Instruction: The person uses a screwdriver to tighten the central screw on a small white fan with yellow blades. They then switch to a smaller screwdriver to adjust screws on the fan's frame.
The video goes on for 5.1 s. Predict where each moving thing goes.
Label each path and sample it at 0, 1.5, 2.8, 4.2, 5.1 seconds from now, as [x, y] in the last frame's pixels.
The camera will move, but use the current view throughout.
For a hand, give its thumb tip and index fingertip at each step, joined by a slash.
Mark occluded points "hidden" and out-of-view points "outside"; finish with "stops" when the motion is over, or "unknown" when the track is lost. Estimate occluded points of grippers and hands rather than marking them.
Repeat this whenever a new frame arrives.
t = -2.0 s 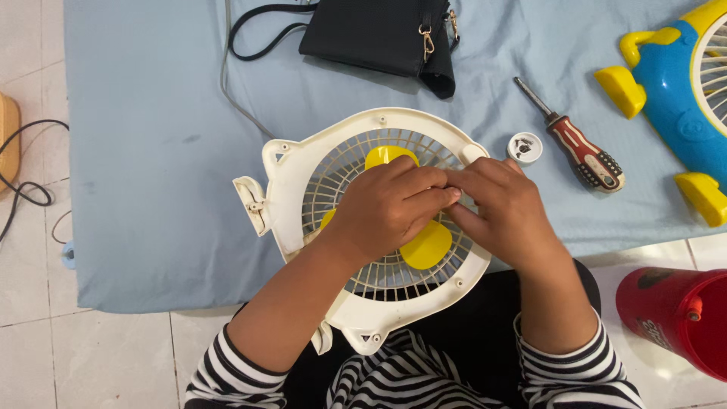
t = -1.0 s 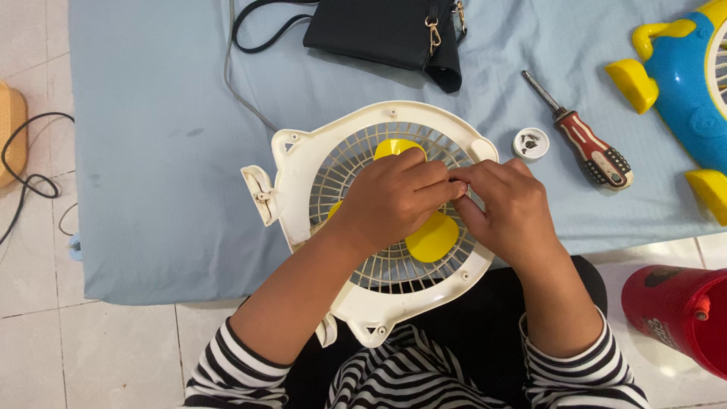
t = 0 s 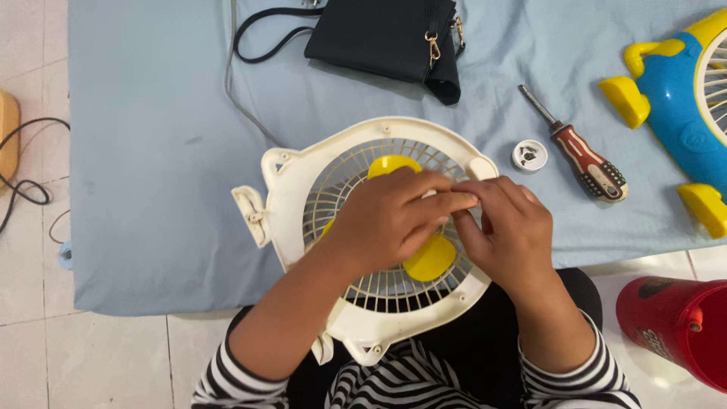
small black screwdriver: [462, 199] [518, 217] [462, 193] [446, 187] [477, 197]
left hand: [442, 215]/[466, 194] [460, 256]/[448, 248] [402, 270]/[396, 225] stops
right hand: [459, 208]/[462, 188] [558, 215]/[560, 195] [463, 200]/[477, 186] [441, 194]/[460, 178] [500, 190]/[518, 188]

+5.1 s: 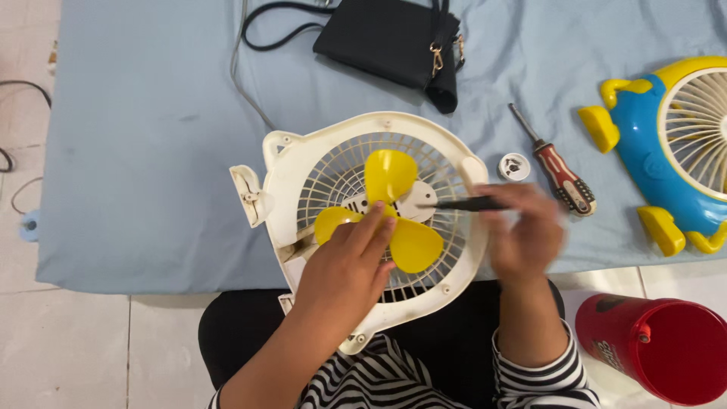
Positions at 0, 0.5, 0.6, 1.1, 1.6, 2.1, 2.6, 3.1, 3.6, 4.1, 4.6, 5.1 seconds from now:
white fan with yellow blades: [377, 222] [394, 236] [397, 237] [382, 226] [377, 233] [385, 231] [392, 222] [388, 206] [373, 213] stops
small black screwdriver: [468, 204] [555, 179] [530, 179] [520, 173] [555, 175] [552, 211] [573, 225] [535, 167] [538, 196] [509, 280] [442, 303] [447, 257]
left hand: [390, 269]/[390, 223] [393, 260]/[393, 213] [392, 253]/[388, 207] [315, 254]/[301, 217] [316, 256]/[308, 222] [301, 201]/[280, 161] [301, 255]/[273, 238] [336, 263]/[312, 250] [404, 282]/[398, 262] [396, 284]/[390, 259] [389, 297]/[381, 284] [361, 288]/[349, 280]
right hand: [489, 199]/[505, 198] [539, 175]/[549, 162] [526, 179]/[526, 165] [517, 177]/[515, 165] [537, 167]/[540, 158] [520, 221]/[519, 213] [544, 237]/[544, 233] [502, 161]/[503, 153] [506, 194]/[511, 184] [474, 270]/[473, 264] [408, 288]/[408, 284] [429, 262]/[425, 244]

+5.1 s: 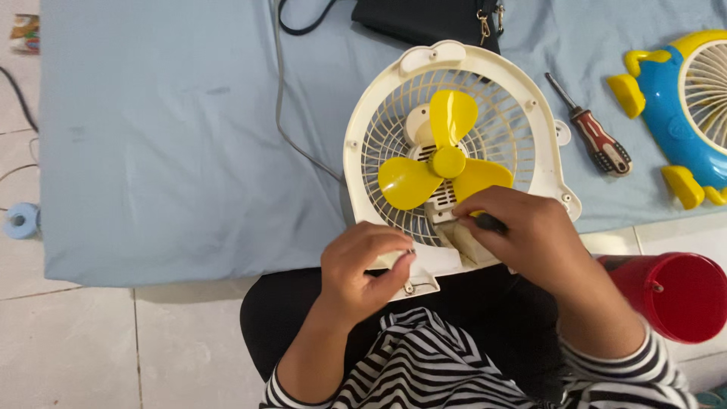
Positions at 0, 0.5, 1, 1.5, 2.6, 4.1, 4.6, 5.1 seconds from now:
small black screwdriver: [487, 223] [462, 218] [477, 211] [531, 347] [488, 250] [459, 222] [532, 232] [488, 231]
left hand: [414, 253]/[405, 245] [416, 244]/[409, 238] [415, 241]/[409, 236] [435, 294]/[433, 286] [436, 274]/[430, 265] [417, 245]/[404, 231] [408, 248]/[414, 226] [405, 252]/[406, 229]
right hand: [468, 229]/[465, 212] [454, 225]/[465, 208] [466, 214]/[481, 203] [480, 334]/[486, 316] [460, 250]/[465, 239] [445, 225]/[466, 225] [516, 239]/[522, 206] [486, 242]/[495, 218]

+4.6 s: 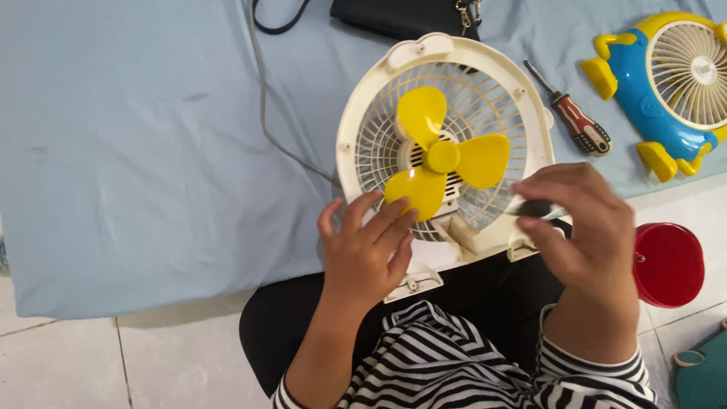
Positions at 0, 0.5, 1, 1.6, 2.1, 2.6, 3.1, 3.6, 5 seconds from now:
white fan with yellow blades: [445, 156] [440, 162] [441, 160] [441, 161] [443, 165] [445, 172] [461, 183] [452, 159] [439, 160]
small black screwdriver: [530, 209] [483, 212] [480, 213] [460, 210] [460, 218] [461, 227] [473, 234] [467, 222] [453, 214]
left hand: [408, 237]/[413, 215] [405, 242]/[404, 218] [405, 239]/[403, 216] [405, 239]/[404, 216] [407, 242]/[407, 218] [411, 246]/[409, 222] [482, 251]/[478, 225] [437, 223]/[425, 205] [428, 226]/[424, 203]
right hand: [515, 217]/[520, 185] [482, 223]/[490, 200] [478, 225]/[480, 201] [476, 236]/[462, 217] [458, 237]/[457, 218] [469, 231]/[462, 211] [463, 243]/[479, 221] [470, 238]/[478, 213] [457, 241]/[466, 225]

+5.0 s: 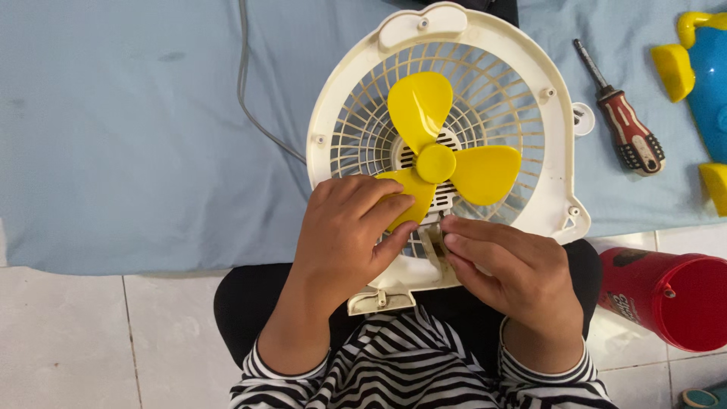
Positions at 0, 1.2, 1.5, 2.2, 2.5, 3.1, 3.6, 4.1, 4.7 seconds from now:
white fan with yellow blades: [438, 153] [450, 169] [454, 172] [446, 163] [445, 164] [444, 167] [446, 163] [444, 164] [440, 162]
small black screwdriver: [445, 222] [460, 233] [465, 236] [461, 230] [459, 227] [456, 226] [458, 233] [451, 227] [453, 225]
left hand: [413, 230]/[411, 204] [432, 257]/[446, 237] [438, 268]/[472, 253] [433, 260]/[463, 246] [425, 254]/[469, 245] [427, 256]/[466, 248] [429, 259]/[466, 251] [435, 253]/[466, 248] [435, 257]/[461, 242]
right hand: [447, 253]/[457, 239] [445, 252]/[450, 211] [446, 230]/[454, 207] [451, 234]/[457, 213] [457, 239]/[460, 208] [461, 243]/[459, 206] [461, 247]/[455, 211] [449, 238]/[458, 212] [450, 232]/[456, 208]

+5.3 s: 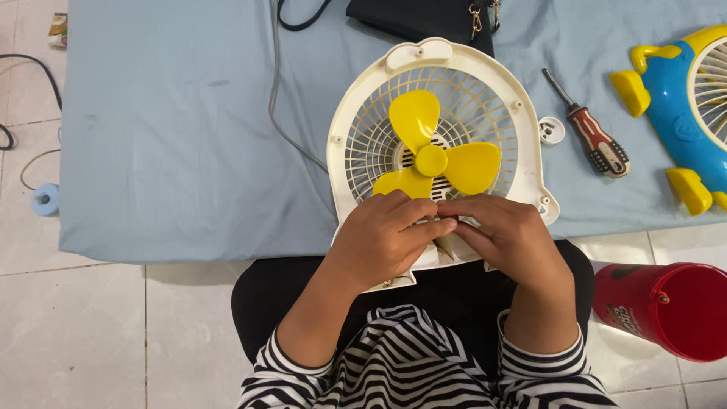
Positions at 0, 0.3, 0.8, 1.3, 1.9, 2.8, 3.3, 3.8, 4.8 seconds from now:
left hand: [432, 237]/[453, 222] [430, 237]/[453, 222] [429, 244]/[449, 228] [419, 228]/[416, 201] [419, 227]/[416, 202] [419, 228]/[418, 200] [422, 228]/[420, 202] [422, 229]/[419, 203] [451, 246]/[459, 233]
right hand: [452, 228]/[446, 203] [449, 228]/[452, 204] [452, 232]/[447, 209] [445, 236]/[455, 212] [450, 245]/[451, 219] [460, 237]/[463, 211] [452, 240]/[450, 219] [456, 242]/[465, 219] [450, 243]/[454, 219]

